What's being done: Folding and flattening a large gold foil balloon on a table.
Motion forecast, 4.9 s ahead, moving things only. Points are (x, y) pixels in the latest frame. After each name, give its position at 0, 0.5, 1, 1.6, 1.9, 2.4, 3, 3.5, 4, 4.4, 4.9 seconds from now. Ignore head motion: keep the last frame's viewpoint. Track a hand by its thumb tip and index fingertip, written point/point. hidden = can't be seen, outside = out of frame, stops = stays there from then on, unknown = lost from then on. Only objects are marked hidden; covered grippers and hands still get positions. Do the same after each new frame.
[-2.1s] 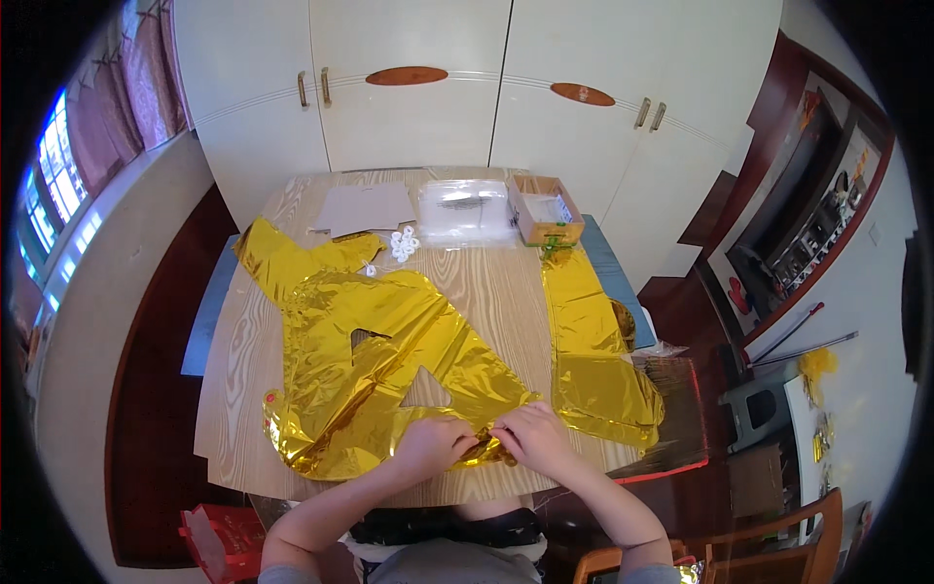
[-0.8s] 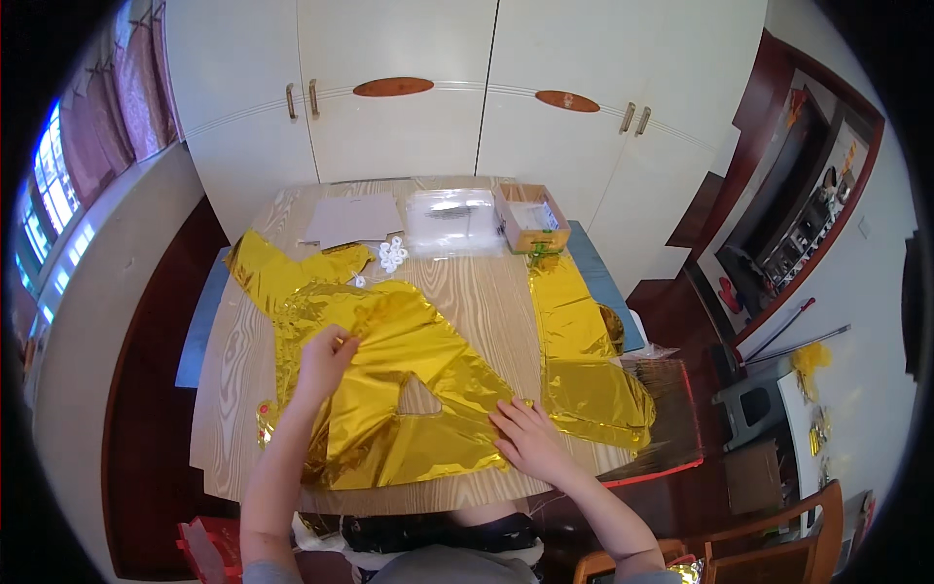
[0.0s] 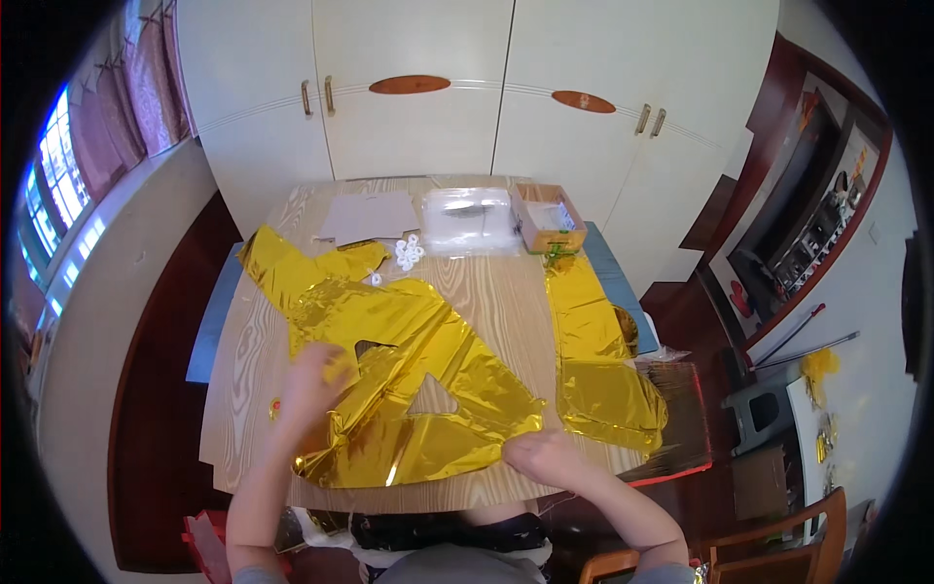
left hand: (347, 370)/(339, 356) (481, 458)/(472, 450) (481, 447)/(470, 445) (486, 432)/(479, 429) (495, 433)/(489, 429) (468, 401)/(458, 401) (466, 403)/(456, 405) (432, 386)/(422, 394) (360, 327)/(353, 335) (305, 309)/(294, 311) (499, 430)/(479, 413)
right hand: (509, 462)/(517, 457) (499, 445)/(503, 441) (495, 446)/(503, 416) (500, 454)/(504, 426) (501, 459)/(501, 444) (513, 463)/(505, 451) (504, 457)/(500, 437) (511, 458)/(511, 448) (517, 460)/(515, 449) (518, 458)/(512, 442) (517, 417)/(501, 391)

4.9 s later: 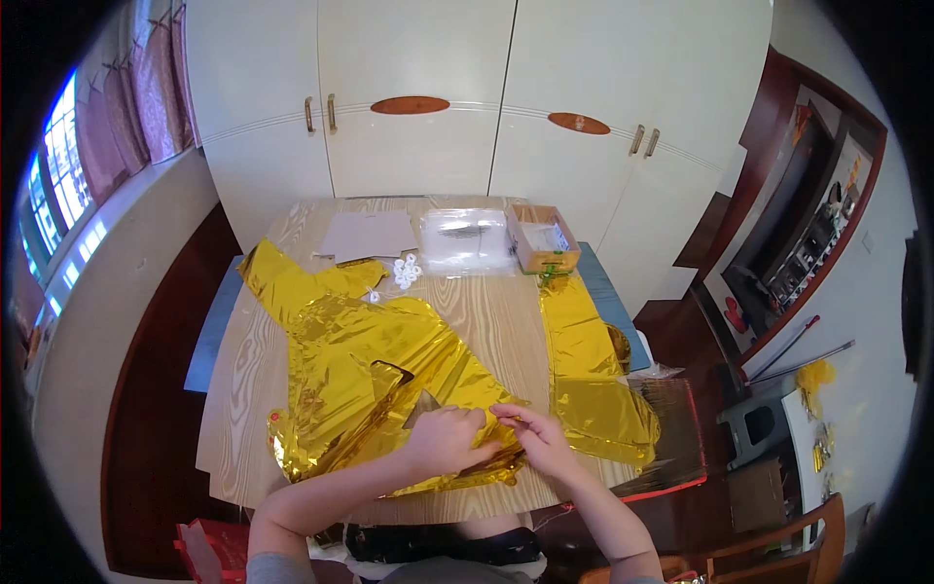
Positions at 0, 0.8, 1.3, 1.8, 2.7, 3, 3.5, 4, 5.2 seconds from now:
left hand: (494, 445)/(475, 429) (408, 368)/(400, 368) (314, 311)/(308, 306) (484, 468)/(475, 449) (445, 403)/(441, 402) (413, 372)/(409, 369) (308, 320)/(300, 321) (459, 424)/(451, 413) (442, 440)/(438, 418)
right hand: (512, 433)/(497, 408) (512, 467)/(509, 462) (504, 462)/(508, 457) (506, 453)/(503, 445) (508, 468)/(505, 460) (512, 467)/(508, 459) (516, 461)/(509, 451) (486, 416)/(486, 404) (531, 441)/(527, 439)

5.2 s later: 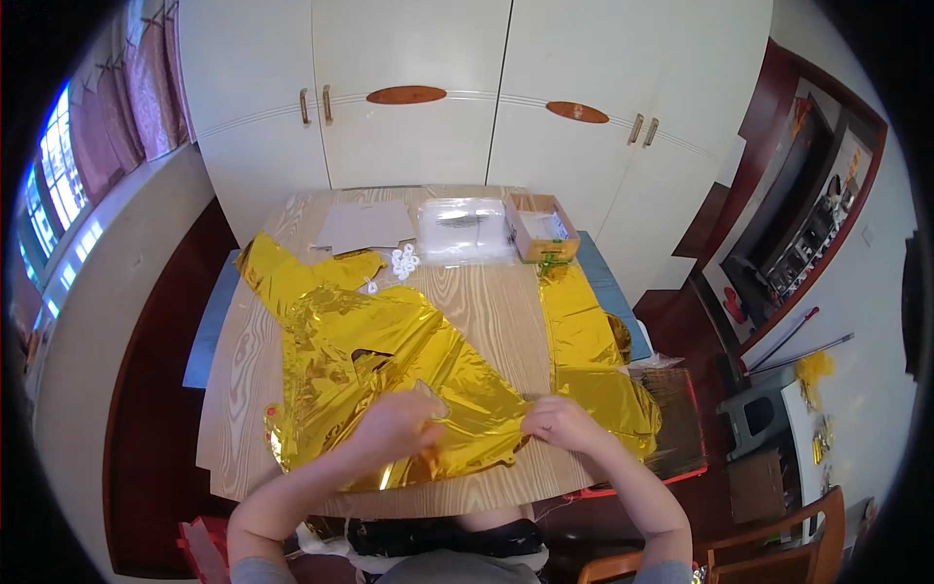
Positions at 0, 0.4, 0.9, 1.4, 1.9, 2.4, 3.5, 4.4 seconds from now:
left hand: (440, 431)/(436, 409) (483, 457)/(477, 443) (464, 469)/(461, 453) (466, 472)/(462, 461) (462, 475)/(462, 463) (463, 477)/(461, 463) (444, 441)/(440, 440) (379, 368)/(375, 367)
right hand: (531, 431)/(526, 429) (515, 427)/(519, 420) (504, 438)/(503, 436) (506, 453)/(494, 450) (494, 459)/(492, 452) (480, 459)/(479, 450) (503, 425)/(494, 406) (493, 431)/(488, 418)

